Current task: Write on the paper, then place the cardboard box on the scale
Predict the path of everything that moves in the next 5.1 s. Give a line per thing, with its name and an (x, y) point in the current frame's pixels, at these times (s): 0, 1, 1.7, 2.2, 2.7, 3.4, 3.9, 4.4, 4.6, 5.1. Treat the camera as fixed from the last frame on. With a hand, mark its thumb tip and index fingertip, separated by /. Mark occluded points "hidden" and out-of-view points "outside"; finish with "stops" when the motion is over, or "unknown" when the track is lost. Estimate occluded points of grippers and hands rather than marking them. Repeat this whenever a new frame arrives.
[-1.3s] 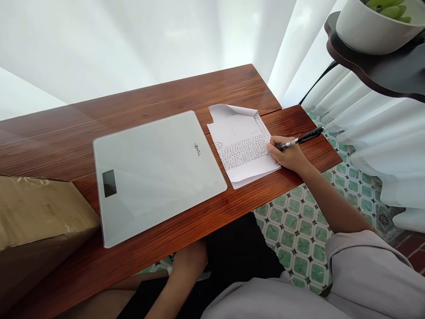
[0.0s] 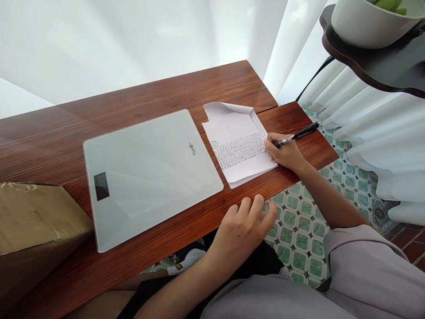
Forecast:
black pen: (295, 136) (309, 135) (259, 134) (252, 137) stops
brown cardboard box: (32, 237) (32, 237) (32, 237) (32, 237) (32, 237) (32, 237) (32, 237) (25, 229) (27, 228) (35, 225)
left hand: (258, 211)/(268, 205) (254, 199)/(259, 184) (257, 199)/(260, 186) (260, 200)/(260, 187) (234, 232)/(241, 219) outside unknown
right hand: (264, 141)/(274, 151) (278, 125)/(279, 139) (271, 135)/(269, 127) (261, 129)/(264, 128) (267, 125)/(271, 125) (273, 111)/(279, 117) (17, 175)/(67, 175) outside outside outside

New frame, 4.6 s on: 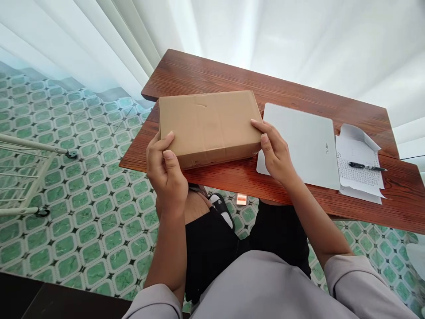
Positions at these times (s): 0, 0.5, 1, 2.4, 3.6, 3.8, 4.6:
brown cardboard box: (210, 128) (210, 129) (206, 130) (214, 114) (337, 126) (333, 130) (336, 135)
left hand: (169, 152)/(175, 135) (169, 153)/(173, 135) (194, 158)/(168, 134) (209, 154)/(170, 120) (301, 149)/(306, 120) (298, 149)/(304, 121) (303, 153)/(302, 127)
right hand: (264, 138)/(251, 121) (262, 141)/(252, 122) (242, 155)/(248, 122) (271, 147)/(272, 114) (362, 162)/(380, 137) (358, 162)/(375, 138) (354, 165)/(370, 142)

